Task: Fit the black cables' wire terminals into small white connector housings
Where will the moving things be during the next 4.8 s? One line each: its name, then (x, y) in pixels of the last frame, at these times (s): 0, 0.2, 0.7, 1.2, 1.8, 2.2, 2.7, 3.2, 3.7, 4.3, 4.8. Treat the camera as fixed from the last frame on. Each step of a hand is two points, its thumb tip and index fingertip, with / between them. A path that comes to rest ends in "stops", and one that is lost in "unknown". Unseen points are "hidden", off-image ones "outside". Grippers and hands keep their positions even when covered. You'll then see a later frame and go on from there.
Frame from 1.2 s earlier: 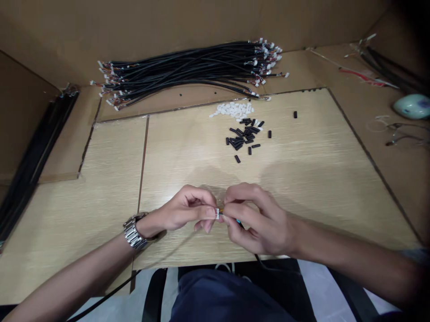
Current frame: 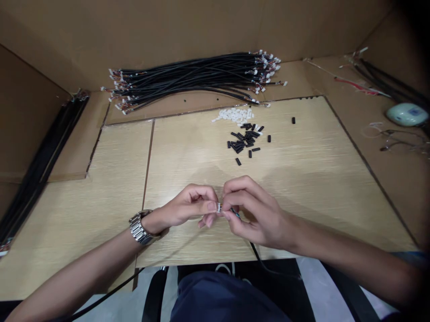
black cable with colored wires: (256, 253) (254, 253) (251, 251) (251, 246) (253, 246) (259, 245) (259, 243) (261, 245) (254, 233) (261, 242) (258, 235)
small white connector housing: (219, 207) (219, 208) (217, 207) (218, 200) (219, 200) (218, 198) (218, 198) (219, 200) (219, 195) (220, 196) (220, 192)
left hand: (219, 206)/(213, 215) (218, 208)/(215, 217) (216, 206)/(216, 215) (215, 208)/(219, 196) (218, 205)/(219, 204) (217, 202)/(214, 204) (217, 201)/(213, 205) (220, 204)/(216, 207) (221, 198)/(216, 203) stops
right hand: (228, 213)/(222, 213) (229, 214)/(220, 212) (230, 211)/(221, 211) (230, 208)/(224, 208) (229, 206)/(224, 205) (231, 203)/(226, 204) (230, 202)/(224, 203) (228, 203)/(224, 204) (224, 196)/(226, 200) (229, 199)/(226, 201) (226, 195)/(226, 198)

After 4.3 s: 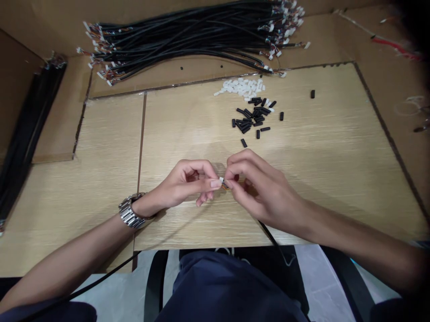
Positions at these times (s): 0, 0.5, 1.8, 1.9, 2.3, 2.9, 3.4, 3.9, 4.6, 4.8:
black cable with colored wires: (267, 233) (264, 225) (252, 217) (253, 216) (251, 218) (249, 219) (252, 225) (255, 229) (253, 231) (255, 234)
small white connector housing: (221, 181) (220, 176) (212, 169) (211, 167) (212, 169) (212, 169) (214, 170) (217, 172) (218, 179) (218, 192)
left hand: (223, 184)/(216, 190) (225, 182)/(215, 187) (213, 172)/(208, 175) (212, 171)/(207, 174) (212, 173)/(207, 175) (212, 172)/(205, 177) (215, 173)/(206, 178) (218, 174)/(209, 179) (220, 174)/(209, 191) (222, 191)/(216, 205)
right hand: (231, 184)/(228, 187) (228, 180)/(228, 183) (233, 158)/(235, 163) (231, 157)/(233, 162) (223, 167)/(217, 162) (222, 170)/(216, 165) (225, 175)/(221, 179) (227, 179)/(221, 186) (234, 184)/(233, 196) (234, 185)/(233, 197)

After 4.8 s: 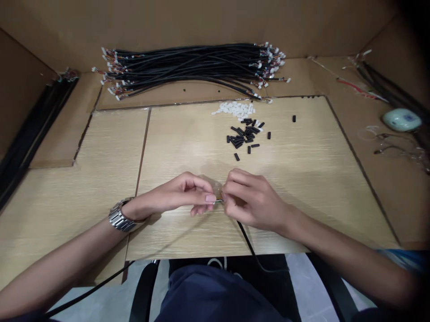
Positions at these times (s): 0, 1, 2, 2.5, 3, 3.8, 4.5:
black cable with colored wires: (247, 240) (240, 227) (246, 235) (250, 236) (254, 238) (254, 238) (252, 234)
small white connector housing: (214, 200) (210, 180) (212, 180) (212, 183) (212, 181) (208, 176) (212, 185)
left hand: (218, 199)/(211, 213) (212, 178)/(212, 187) (212, 179)/(215, 187) (213, 183)/(215, 192) (213, 181)/(215, 190) (210, 176)/(211, 185) (214, 185)/(212, 194)
right hand: (228, 195)/(227, 206) (223, 176)/(223, 177) (223, 185)/(219, 184) (223, 183)/(221, 185) (223, 179)/(221, 182) (220, 181)/(216, 185) (220, 178)/(216, 183)

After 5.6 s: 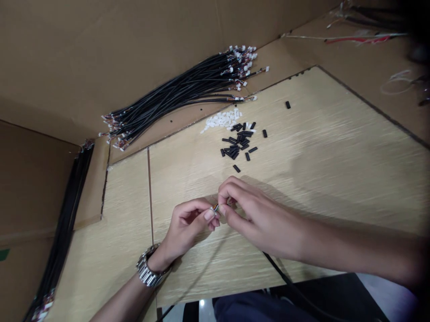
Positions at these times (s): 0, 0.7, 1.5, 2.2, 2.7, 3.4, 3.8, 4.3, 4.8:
black cable with colored wires: (277, 269) (274, 267) (263, 262) (262, 274) (262, 271) (293, 300) (293, 298) (284, 287) (272, 272)
small white connector housing: (213, 212) (211, 211) (212, 215) (208, 211) (211, 222) (212, 230) (213, 229) (217, 224) (215, 217)
left hand: (213, 212)/(218, 219) (212, 217)/(209, 208) (210, 216)/(215, 216) (216, 221)/(213, 229) (214, 226)/(214, 247) (215, 236)/(217, 255) (216, 235)/(218, 253) (220, 229)/(224, 243) (218, 220)/(219, 237)
right hand: (223, 205)/(224, 213) (223, 205)/(223, 213) (218, 212)/(217, 218) (220, 217)/(219, 222) (220, 219)/(218, 223) (223, 226)/(220, 234) (225, 225)/(221, 234) (224, 221)/(223, 231) (223, 214)/(222, 223)

